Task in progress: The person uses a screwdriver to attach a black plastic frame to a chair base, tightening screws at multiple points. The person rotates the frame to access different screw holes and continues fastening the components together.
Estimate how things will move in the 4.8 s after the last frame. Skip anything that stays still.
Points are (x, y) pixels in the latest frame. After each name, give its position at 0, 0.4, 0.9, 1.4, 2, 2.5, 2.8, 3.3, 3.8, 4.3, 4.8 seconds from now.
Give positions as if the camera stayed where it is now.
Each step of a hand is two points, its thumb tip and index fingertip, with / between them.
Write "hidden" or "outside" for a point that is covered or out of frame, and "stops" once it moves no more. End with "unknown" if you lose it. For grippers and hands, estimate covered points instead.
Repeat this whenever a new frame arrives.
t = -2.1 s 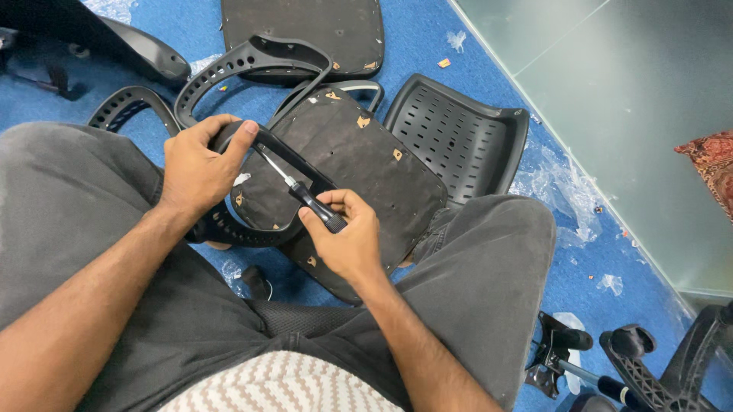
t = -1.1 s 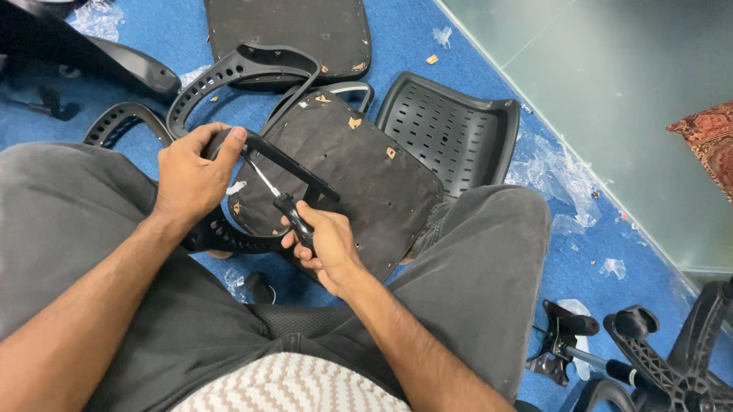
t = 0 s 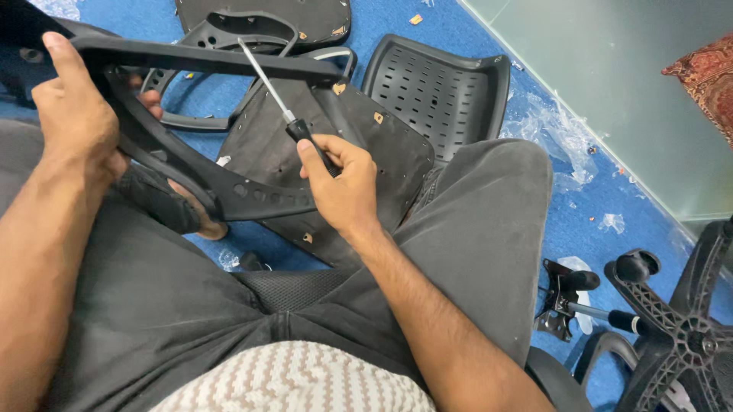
black-handled screwdriver: (292, 122) (259, 159) (273, 147) (290, 165) (294, 170) (368, 136) (355, 141) (339, 151) (339, 156) (324, 152) (283, 150)
black plastic armrest frame: (223, 132) (255, 127) (251, 154) (233, 148) (250, 154) (308, 108) (313, 119) (313, 143) (309, 146) (309, 150) (315, 157)
left hand: (53, 42)/(128, 74) (50, 35)/(143, 60) (127, 43)/(179, 81) (145, 60)/(165, 93) (227, 113)/(224, 100) (274, 129)/(266, 104) (271, 161)/(268, 150) (261, 171)/(262, 184) (253, 170)/(251, 186) (247, 175)/(259, 183) (258, 183)/(267, 189)
right hand: (301, 143)/(298, 144) (275, 176)/(283, 155) (286, 167)/(292, 150) (297, 171)/(306, 170) (302, 172)/(309, 175) (372, 145)/(361, 151) (364, 150)/(352, 158) (348, 157)/(339, 168) (347, 160)/(339, 172) (333, 157)/(324, 174) (290, 155)/(281, 173)

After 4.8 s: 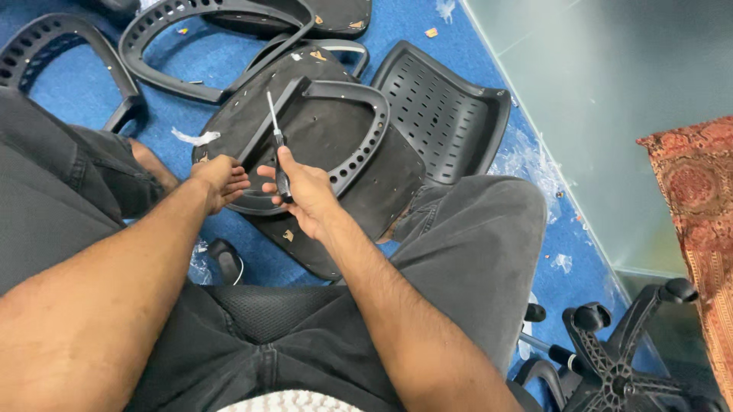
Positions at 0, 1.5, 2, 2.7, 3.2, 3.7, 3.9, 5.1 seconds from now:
black-handled screwdriver: (278, 142) (303, 156) (305, 160) (319, 148) (351, 130) (403, 155) (373, 191) (406, 164)
black armrest frame with silver trim: (212, 44) hidden hidden (256, 84) (287, 63) (355, 160) (364, 196) (345, 162)
right hand: (285, 150)/(270, 166) (284, 168)/(290, 176) (286, 174)/(293, 183) (297, 156)/(306, 168) (324, 132)/(327, 146) (407, 112)/(368, 142) (380, 142)/(378, 161) (375, 144)/(366, 171)

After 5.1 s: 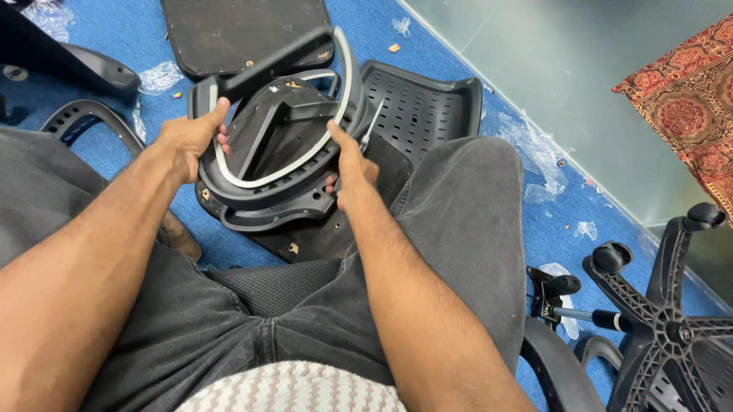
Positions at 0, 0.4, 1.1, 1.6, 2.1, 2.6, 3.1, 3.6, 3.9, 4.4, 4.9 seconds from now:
black-handled screwdriver: (365, 141) (395, 126) (395, 131) (398, 131) (401, 133) (399, 135) (401, 132) (402, 134) (402, 133) (404, 131) (405, 125)
black armrest frame with silver trim: (281, 120) (285, 102) (288, 102) (290, 98) (293, 93) stops
left hand: (225, 102)/(220, 123) (221, 97)/(212, 111) (224, 98)/(212, 107) (226, 95)/(213, 105) (225, 81)/(220, 102) (225, 77)/(219, 96) (224, 75)/(217, 94) (232, 81)/(222, 92) stops
right hand: (331, 127)/(335, 158) (362, 103)/(368, 128) (358, 106)/(368, 140) (361, 100)/(362, 130) (364, 97)/(366, 128) (366, 96)/(368, 125) (376, 100)/(373, 131) (376, 99)/(372, 133) (376, 99)/(373, 134) (373, 100)/(380, 140) (369, 100)/(379, 130)

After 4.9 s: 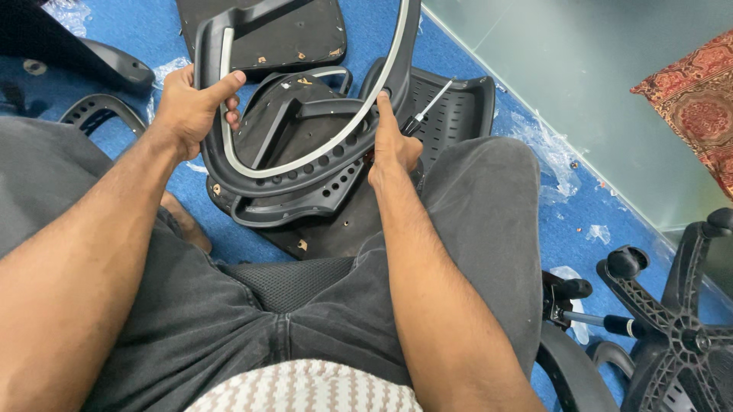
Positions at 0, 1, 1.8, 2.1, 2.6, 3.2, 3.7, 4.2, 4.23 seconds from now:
black-handled screwdriver: (415, 121) (416, 127) (417, 127) (401, 151) (389, 159) (383, 166) (377, 172) (370, 160) (370, 160)
black armrest frame with silver trim: (302, 85) (306, 85) (311, 94) (303, 118) (296, 132) (288, 132) (285, 130) (269, 129) (266, 128)
left hand: (242, 77)/(231, 84) (245, 81)/(233, 87) (245, 78)/(246, 91) (253, 90)/(246, 104) (251, 102)/(243, 115) (244, 105)/(232, 112) (243, 105)/(233, 109) (232, 98)/(225, 106) (232, 96)/(224, 105)
right hand: (379, 96)/(388, 127) (377, 94)/(390, 137) (379, 103)/(392, 136) (367, 124)/(374, 154) (354, 138)/(359, 164) (349, 139)/(351, 165) (350, 138)/(341, 170) (344, 159)/(346, 174) (348, 156)/(346, 172)

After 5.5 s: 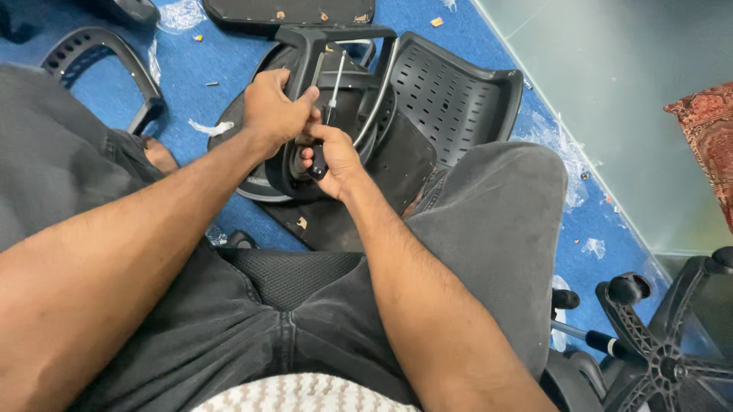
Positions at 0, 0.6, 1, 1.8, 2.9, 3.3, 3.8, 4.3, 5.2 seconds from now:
black-handled screwdriver: (330, 111) (334, 153) (336, 158) (333, 158) (327, 154) (355, 136) (365, 118) (408, 74) (445, 58)
black armrest frame with silver trim: (330, 105) (349, 127) (342, 132) (336, 157) (333, 151) (365, 126) (361, 135) (372, 119) (415, 141)
left hand: (312, 91)/(303, 97) (298, 132)/(303, 146) (253, 149)/(241, 157) (333, 185)/(330, 188) (340, 201)/(340, 205) (281, 141)/(284, 145) (282, 48)/(287, 56) outside/(311, 6) (390, 39)/(387, 43)
right hand: (309, 118)/(307, 128) (302, 165)/(303, 163) (306, 171)/(309, 173) (306, 173)/(308, 176) (299, 170)/(302, 173) (323, 150)/(325, 156) (327, 127)/(329, 132) (380, 72)/(380, 85) (418, 93)/(406, 99)

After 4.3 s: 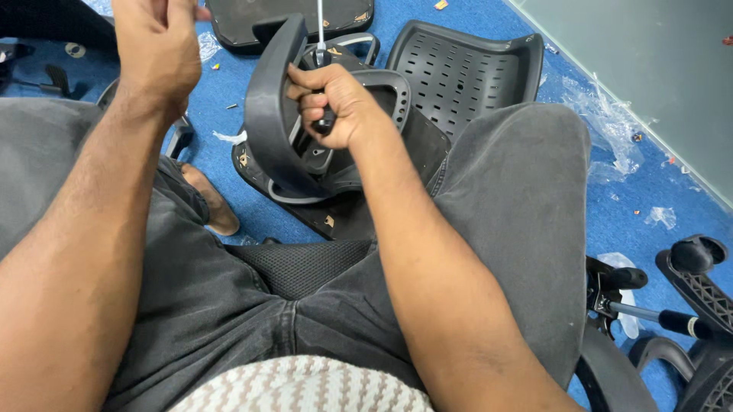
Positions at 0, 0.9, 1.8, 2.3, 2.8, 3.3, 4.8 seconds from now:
black-handled screwdriver: (322, 62) (341, 37) (338, 60) (335, 51) (313, 39) (320, 55) (312, 51)
black armrest frame with silver trim: (295, 114) (334, 129) (344, 137) (341, 140) (336, 138) (340, 122) (341, 124)
left hand: outside/(199, 12) (291, 30)/(287, 34) (321, 56)/(318, 52) (318, 48)/(313, 44) (293, 52)/(289, 49) (311, 83)/(308, 80) (262, 133)/(259, 135)
right hand: (291, 65)/(295, 78) (320, 78)/(316, 88) (320, 121)/(359, 96) (335, 117)/(365, 87) (347, 117)/(344, 74) (358, 118)/(346, 83) (351, 106)/(333, 62)

